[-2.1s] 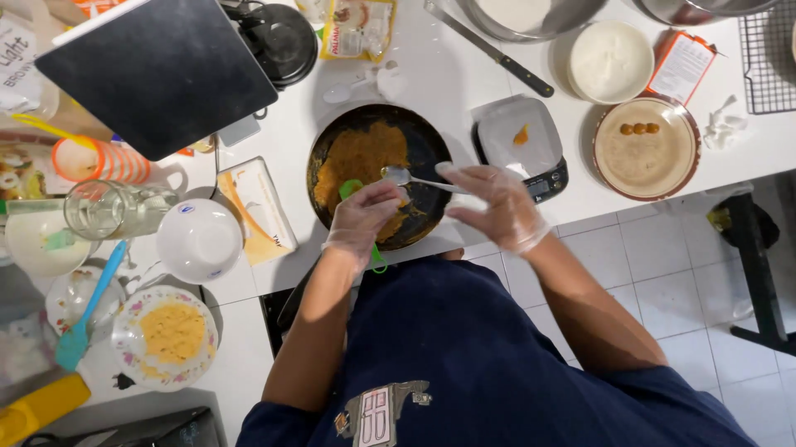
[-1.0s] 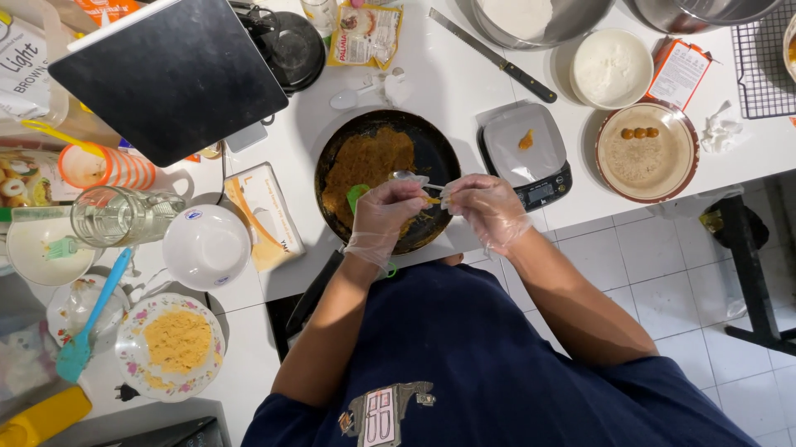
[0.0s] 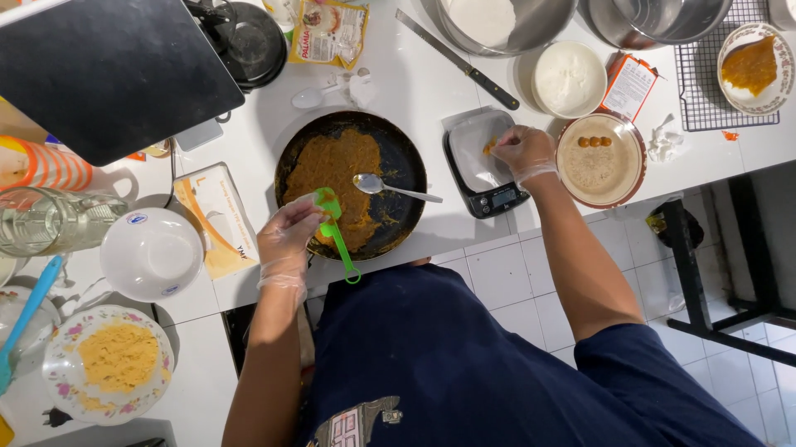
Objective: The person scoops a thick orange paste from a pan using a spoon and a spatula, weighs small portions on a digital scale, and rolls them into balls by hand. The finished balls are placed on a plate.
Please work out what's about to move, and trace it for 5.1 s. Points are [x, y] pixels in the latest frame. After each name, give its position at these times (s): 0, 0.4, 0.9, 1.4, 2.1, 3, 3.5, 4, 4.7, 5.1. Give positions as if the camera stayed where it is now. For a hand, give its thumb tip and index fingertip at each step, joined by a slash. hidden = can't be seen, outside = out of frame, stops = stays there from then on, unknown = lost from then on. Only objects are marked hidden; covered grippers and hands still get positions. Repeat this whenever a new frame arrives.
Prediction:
small portion of orange paste: [490, 147] [490, 147] [490, 147] [490, 147] [490, 147] [490, 147] [490, 147] [490, 147] [503, 143] [510, 142]
left hand: [321, 217]/[309, 202] [320, 217]/[309, 204] [333, 212]/[320, 198] [385, 230]/[370, 207] [353, 211]/[344, 193] [319, 218]/[308, 205] [347, 217]/[351, 194] [356, 221]/[347, 226] [389, 230]/[348, 189] [394, 228]/[355, 184]
right hand: [497, 151]/[499, 147] [502, 152]/[494, 146] [515, 130]/[512, 122] [372, 229]/[374, 216] [419, 200]/[416, 188] [500, 149]/[496, 145] [560, 124]/[555, 110] [558, 138]/[555, 125] [494, 145]/[487, 136] [515, 135]/[499, 136]

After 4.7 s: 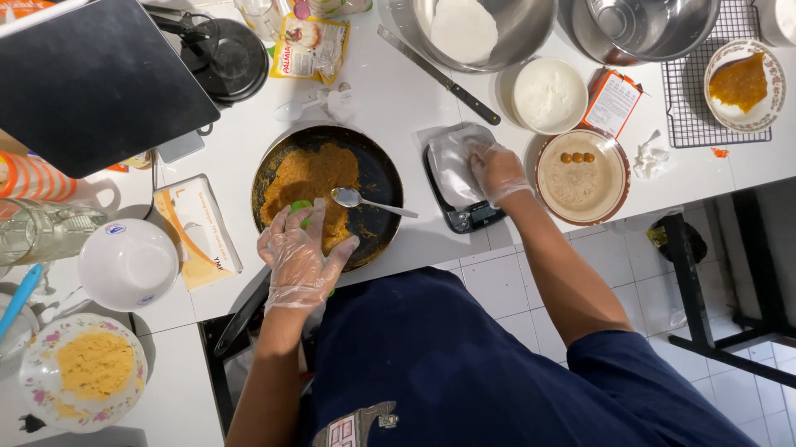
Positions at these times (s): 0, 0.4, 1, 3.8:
small portion of orange paste: [483, 156] [490, 154] [504, 177] hidden
left hand: [357, 242]/[320, 201] [362, 241]/[327, 196] [332, 223]/[343, 200] [388, 310]/[370, 322]
right hand: [475, 157]/[470, 148] [495, 148]/[479, 148] [497, 163]/[494, 156] [387, 340]/[398, 266]

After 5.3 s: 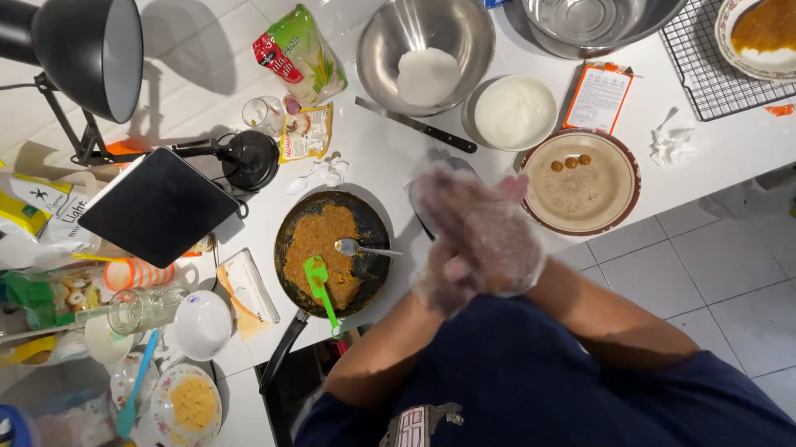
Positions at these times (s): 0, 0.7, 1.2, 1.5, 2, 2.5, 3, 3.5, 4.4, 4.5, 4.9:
left hand: [443, 210]/[504, 185] [405, 215]/[466, 184] [409, 221]/[476, 190] [399, 224]/[466, 193] [418, 202]/[473, 179] [441, 295]/[454, 205] [467, 326]/[467, 220] [441, 302]/[461, 215] [402, 227]/[476, 195] [396, 214]/[475, 185] [375, 277]/[398, 188]
right hand: [447, 287]/[422, 209] [520, 250]/[486, 191] [417, 325]/[386, 220] [430, 318]/[402, 204] [427, 369]/[372, 274] [436, 368]/[391, 263] [439, 404]/[384, 285] [436, 397]/[391, 300] [420, 391]/[362, 283] [425, 392]/[368, 291] [422, 374]/[371, 274]

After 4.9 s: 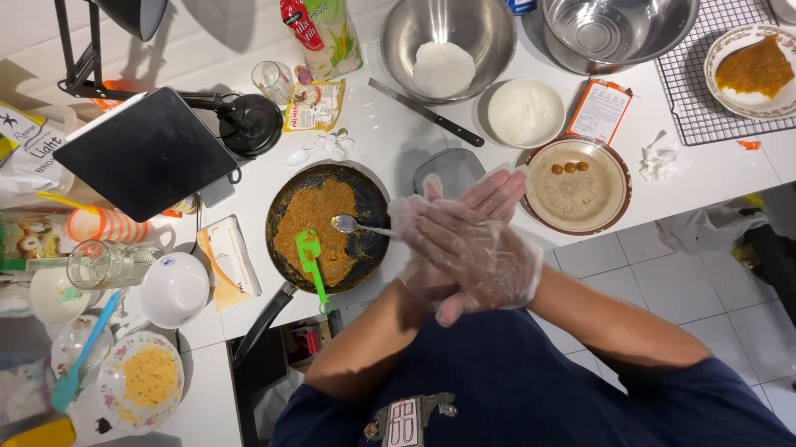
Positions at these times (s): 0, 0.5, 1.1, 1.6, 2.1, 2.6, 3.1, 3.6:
small portion of orange paste: hidden hidden [472, 240] [488, 243] [529, 218] [563, 198] [591, 180] [591, 180]
metal spoon: [367, 228] [367, 228] [367, 228] [367, 228] [367, 228] [367, 228] [367, 228] [335, 237]
left hand: [399, 232]/[430, 149] [452, 308]/[405, 197] [434, 189]/[497, 175] [464, 181]/[460, 193] [345, 203]/[390, 189] [324, 205]/[371, 189] [221, 244]/[256, 204] [136, 331]/[153, 284]
right hand: [442, 329]/[401, 224] [482, 281]/[437, 163] [485, 269]/[484, 211] [539, 215]/[481, 220] [652, 182]/[605, 181] [663, 166]/[613, 176] [725, 162]/[714, 134] [358, 255]/[361, 245]

